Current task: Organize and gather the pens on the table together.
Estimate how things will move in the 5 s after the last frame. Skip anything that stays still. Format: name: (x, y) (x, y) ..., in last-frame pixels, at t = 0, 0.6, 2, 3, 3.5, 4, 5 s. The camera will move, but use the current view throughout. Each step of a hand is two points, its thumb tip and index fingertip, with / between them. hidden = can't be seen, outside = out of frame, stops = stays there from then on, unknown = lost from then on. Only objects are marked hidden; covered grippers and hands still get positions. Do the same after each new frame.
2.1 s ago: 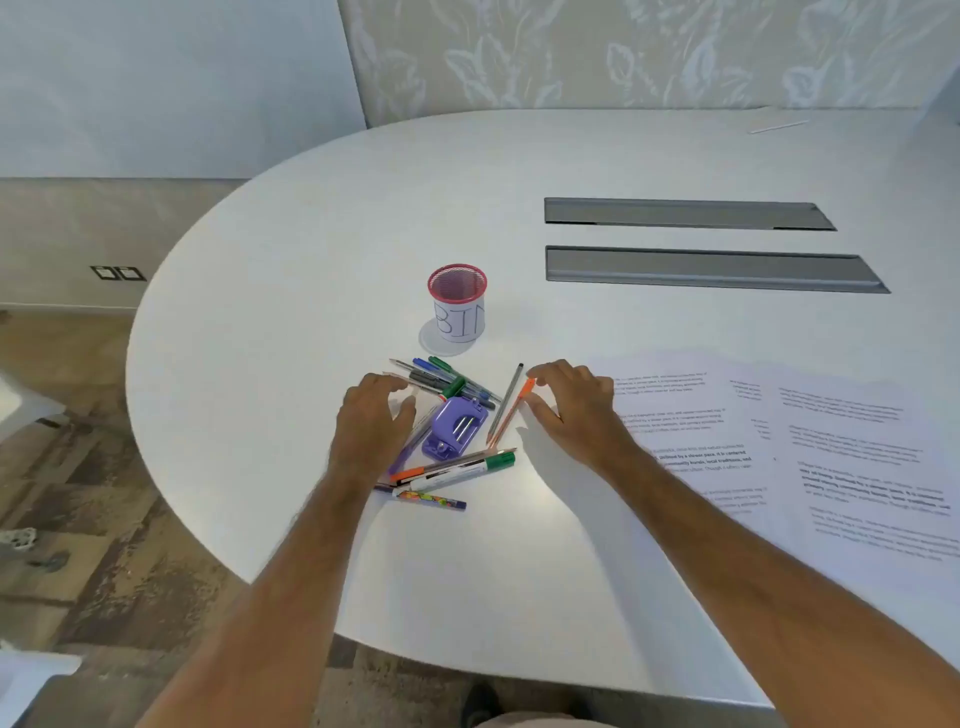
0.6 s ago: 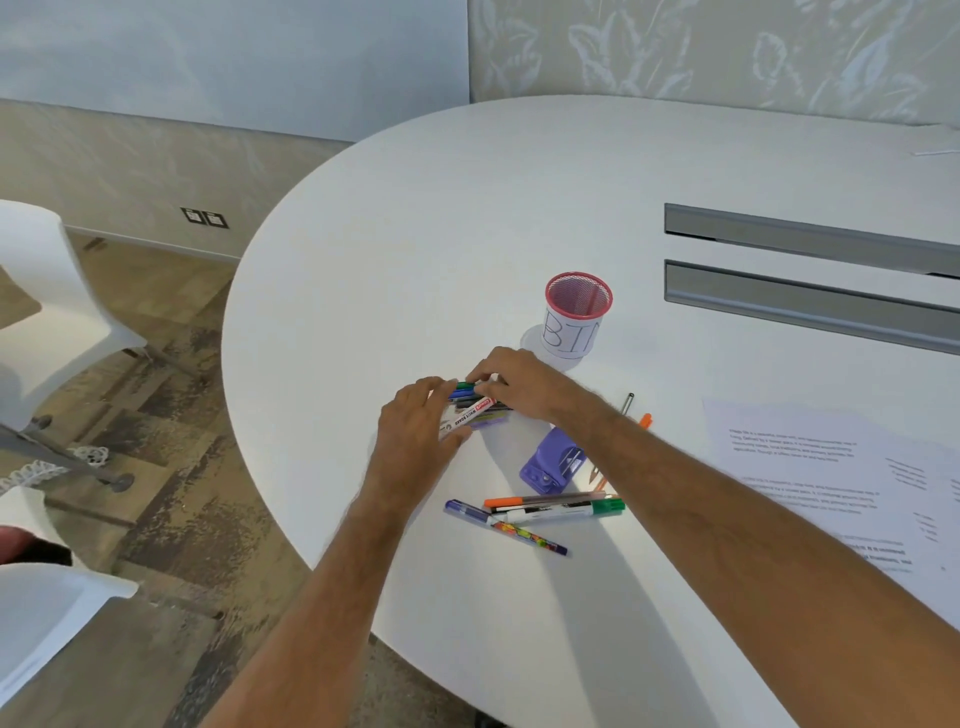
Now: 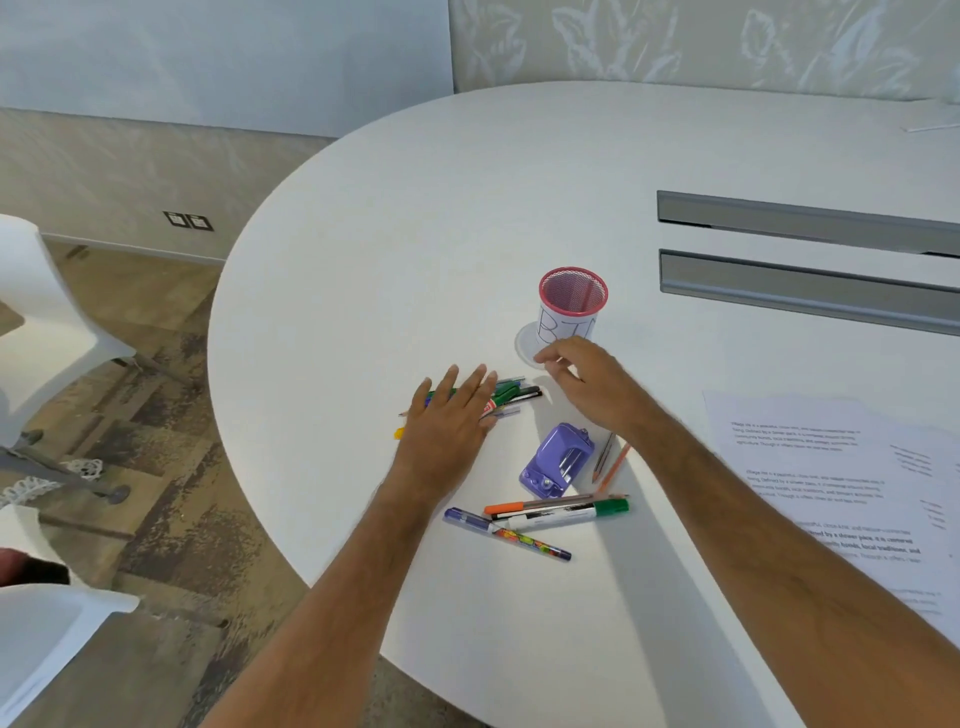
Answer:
bunch of blue, green and yellow pens with a thick marker: (483, 398) (440, 381) (416, 382) stops
bunch of green-capped marker, orange pen and patterned pen: (540, 518) (540, 518) (550, 525) (462, 528) (402, 495) (420, 450) (441, 416)
orange pen and gray pencil pair: (614, 456) (618, 445) (623, 496) (489, 519) (418, 483) (448, 427) (473, 376)
left hand: (490, 414)/(489, 379) (443, 393)/(440, 365) (547, 557)/(543, 512) (431, 526)/(442, 496) (367, 498)/(374, 474) (397, 461)/(400, 446) (433, 430)/(423, 394)
right hand: (553, 365)/(538, 364) (631, 395)/(619, 394) (634, 498)/(621, 492) (513, 531)/(504, 526) (440, 480)/(434, 476) (484, 407)/(445, 413) (461, 431)/(459, 385)

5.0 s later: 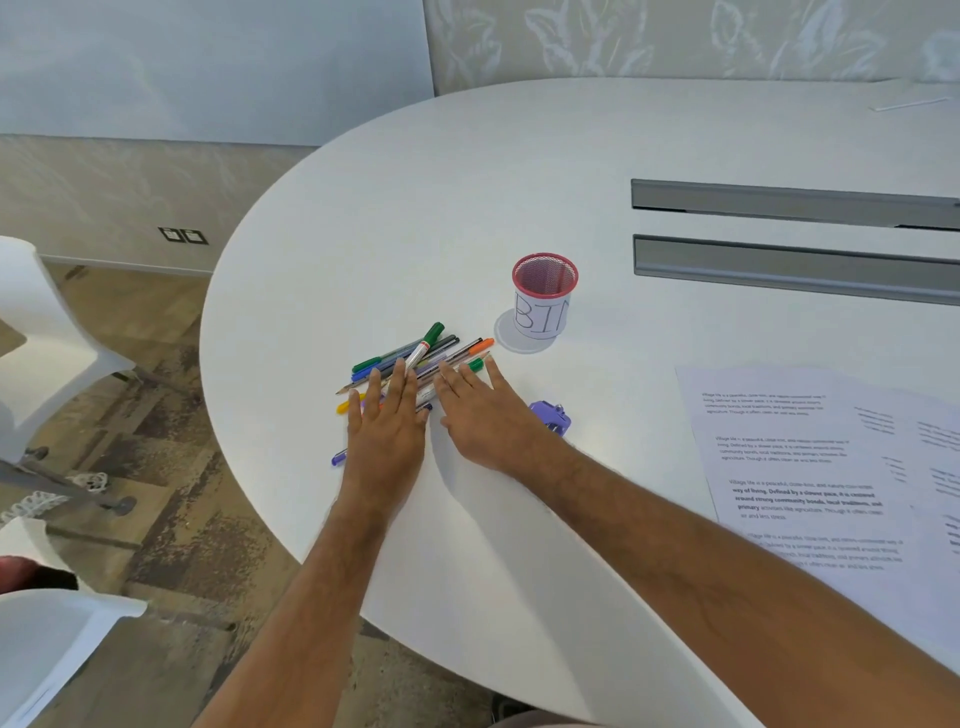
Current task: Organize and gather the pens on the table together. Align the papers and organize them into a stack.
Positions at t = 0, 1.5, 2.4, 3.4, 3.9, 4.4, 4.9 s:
stack of printed white papers: (833, 483) (931, 516) (892, 512) (851, 513) (851, 517) (844, 519) (842, 517)
left hand: (415, 413)/(405, 380) (724, 433)/(690, 383) (739, 412)/(691, 394) (774, 416)/(724, 402) (778, 425)/(754, 431) (810, 432)/(802, 452) (804, 445)/(805, 463)
right hand: (441, 412)/(439, 370) (839, 458)/(843, 416) outside (940, 484)/outside (914, 490)/(947, 475) (890, 497)/(936, 478) (879, 492)/(925, 466)

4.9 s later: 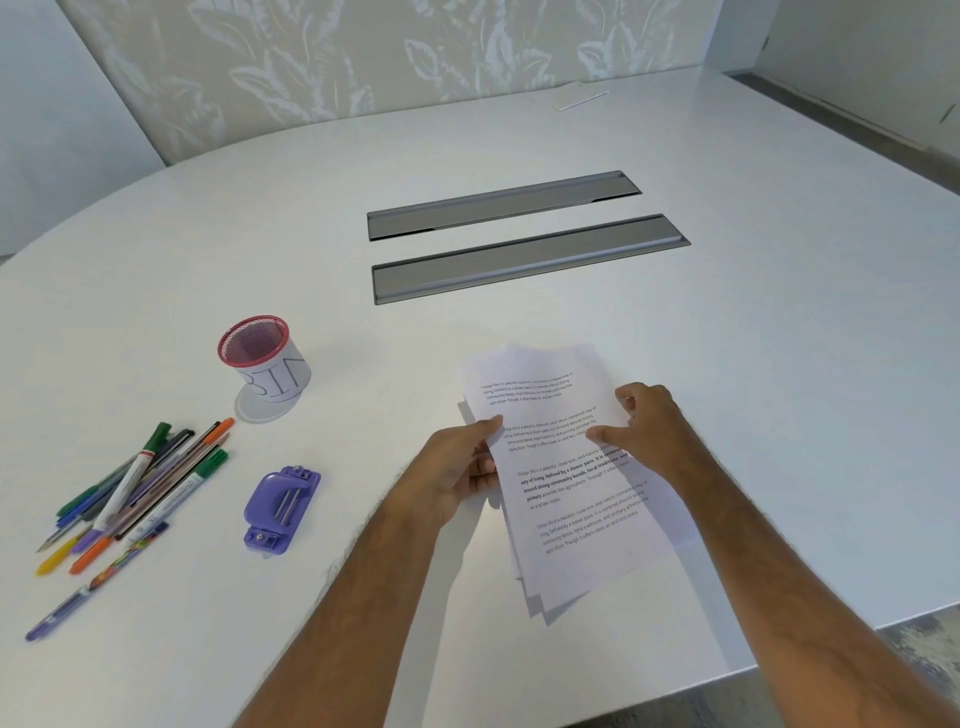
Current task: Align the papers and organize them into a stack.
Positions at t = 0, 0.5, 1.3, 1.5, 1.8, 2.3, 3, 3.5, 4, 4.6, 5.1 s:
stack of printed white papers: (567, 467) (565, 462) (503, 395) (478, 327) (458, 366) (463, 361) (465, 369) (462, 338) (458, 364) (462, 364) (484, 382)
left hand: (503, 424)/(514, 437) (505, 416)/(478, 405) (437, 392)/(432, 355) (402, 338)/(392, 297) (389, 346)/(372, 312) (399, 356)/(391, 329) (397, 373)/(386, 351) (386, 325)/(295, 217) (383, 343)/(378, 348) (359, 373)/(351, 352) (392, 399)/(381, 379)
right hand: (587, 435)/(618, 398) (585, 435)/(613, 399) (551, 354)/(556, 335) (538, 293)/(548, 274) (513, 324)/(526, 297) (515, 329)/(530, 299) (516, 356)/(530, 328) (507, 322)/(511, 295) (524, 333)/(540, 327) (555, 360)/(560, 329) (565, 383)/(573, 361)

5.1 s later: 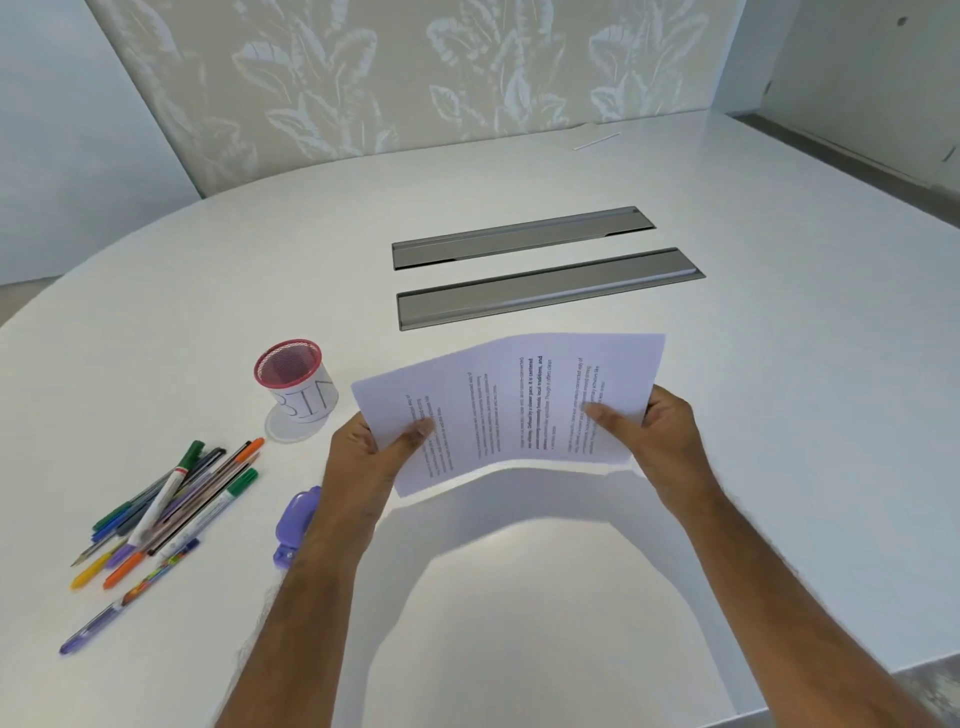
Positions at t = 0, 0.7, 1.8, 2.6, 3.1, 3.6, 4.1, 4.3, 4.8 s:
stack of printed white papers: (513, 407) (515, 401) (505, 350) (503, 385) (504, 381) (494, 366) (472, 387) (487, 387) (504, 412)
left hand: (425, 421)/(414, 402) (427, 415)/(400, 386) (454, 363)/(447, 351) (453, 380)/(442, 358) (446, 384)/(411, 350) (440, 338)/(433, 327) (393, 367)/(385, 362) (400, 385)/(391, 373) (414, 428)/(406, 410)
right hand: (591, 409)/(598, 388) (597, 405)/(607, 382) (569, 355)/(579, 318) (553, 376)/(559, 356) (557, 377)/(561, 356) (535, 346)/(540, 345) (589, 368)/(606, 363) (574, 388)/(575, 358) (577, 406)/(584, 391)

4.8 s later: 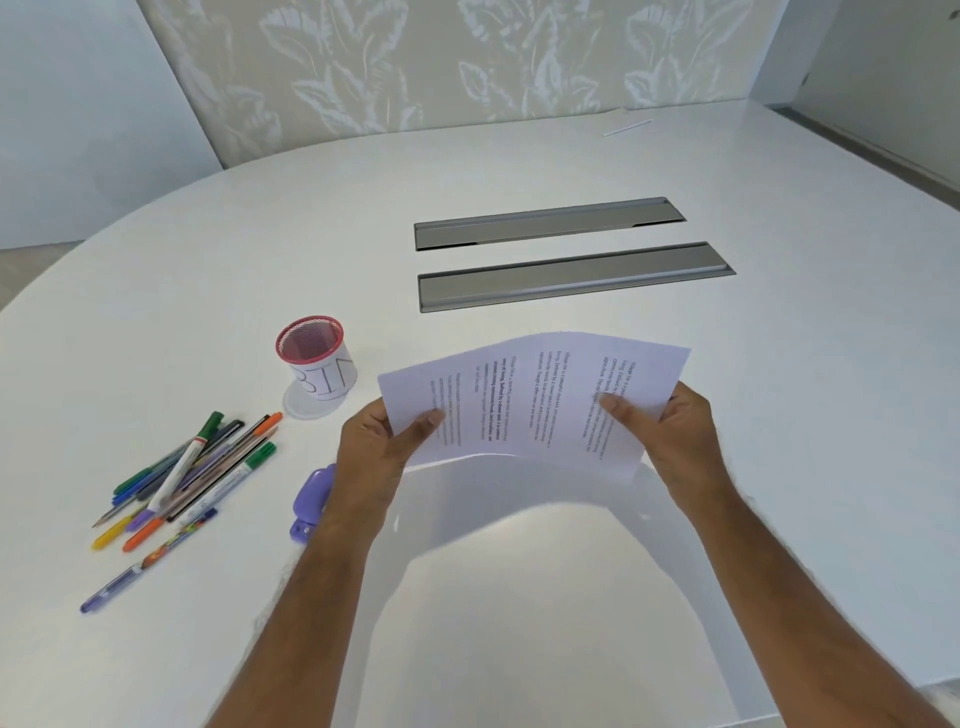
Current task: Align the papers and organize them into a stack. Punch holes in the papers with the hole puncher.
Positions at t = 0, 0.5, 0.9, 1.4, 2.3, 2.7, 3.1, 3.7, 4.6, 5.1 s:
stack of printed white papers: (530, 401) (527, 401) (527, 405) (476, 352) (473, 404) (482, 432) (481, 472) (489, 490) (497, 475) (493, 474)
purple hole punch: (315, 501) (315, 501) (315, 501) (315, 501) (315, 501) (315, 501) (311, 506) (361, 486) (399, 474) (404, 474)
left hand: (437, 411)/(430, 393) (443, 408)/(432, 396) (453, 417)/(444, 408) (418, 400)/(405, 376) (379, 446)/(374, 426) (347, 452)/(347, 439) (308, 470)/(309, 467) (358, 462)/(354, 458) (395, 440)/(388, 437) (399, 399)/(391, 421)
right hand: (605, 399)/(612, 384) (602, 398)/(612, 383) (600, 407)/(610, 390) (621, 370)/(636, 363) (524, 415)/(533, 390) (525, 426)/(533, 405) (524, 452)/(525, 436) (527, 464)/(532, 446) (525, 441)/(527, 426) (525, 441)/(529, 425)

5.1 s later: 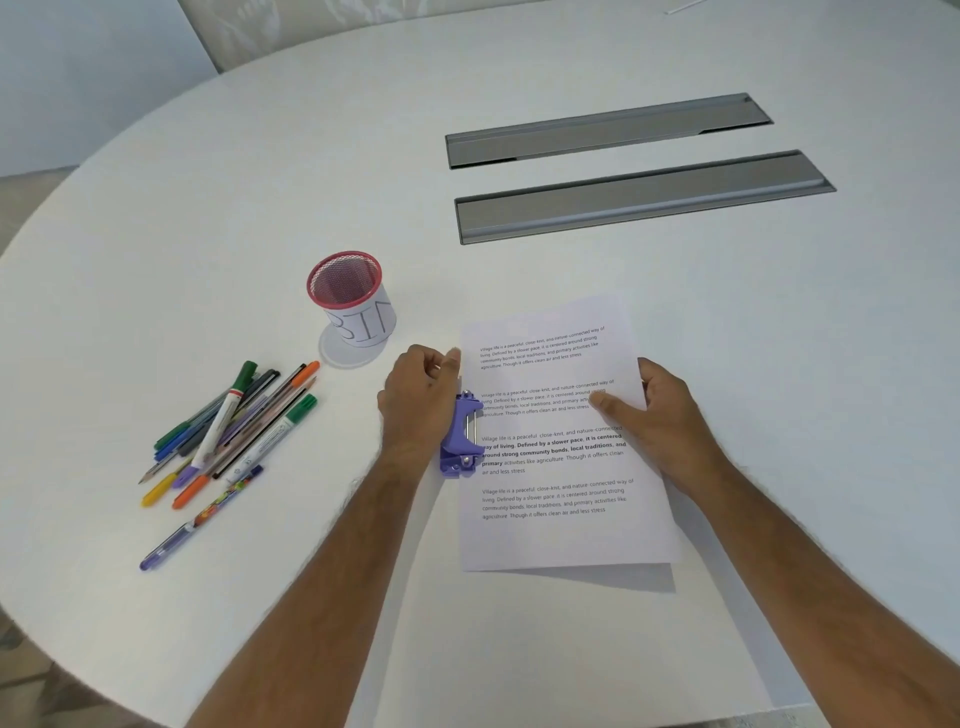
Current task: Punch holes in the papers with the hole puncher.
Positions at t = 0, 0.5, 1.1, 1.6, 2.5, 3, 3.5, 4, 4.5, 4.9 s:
stack of printed white papers: (558, 432) (556, 432) (557, 431) (557, 431) (552, 437) (554, 437) (555, 439) (555, 435) (585, 417) (607, 422)
purple hole punch: (462, 434) (463, 431) (461, 428) (462, 428) (463, 435) (463, 438) (463, 440) (463, 440) (418, 435) (337, 465)
left hand: (449, 349)/(441, 373) (439, 360)/(444, 374) (426, 379)/(441, 367) (421, 385)/(440, 361) (425, 379)/(438, 359) (438, 367)/(451, 363) (434, 392)/(441, 385) (450, 405)/(441, 395) (401, 397)/(393, 384) (325, 425)/(317, 414)
right hand: (596, 397)/(599, 379) (594, 396)/(600, 384) (594, 398)/(600, 381) (594, 398)/(598, 381) (593, 400)/(597, 384) (593, 401)/(599, 384) (596, 401)/(600, 384) (595, 399)/(600, 381) (626, 387)/(630, 370) (644, 393)/(648, 372)

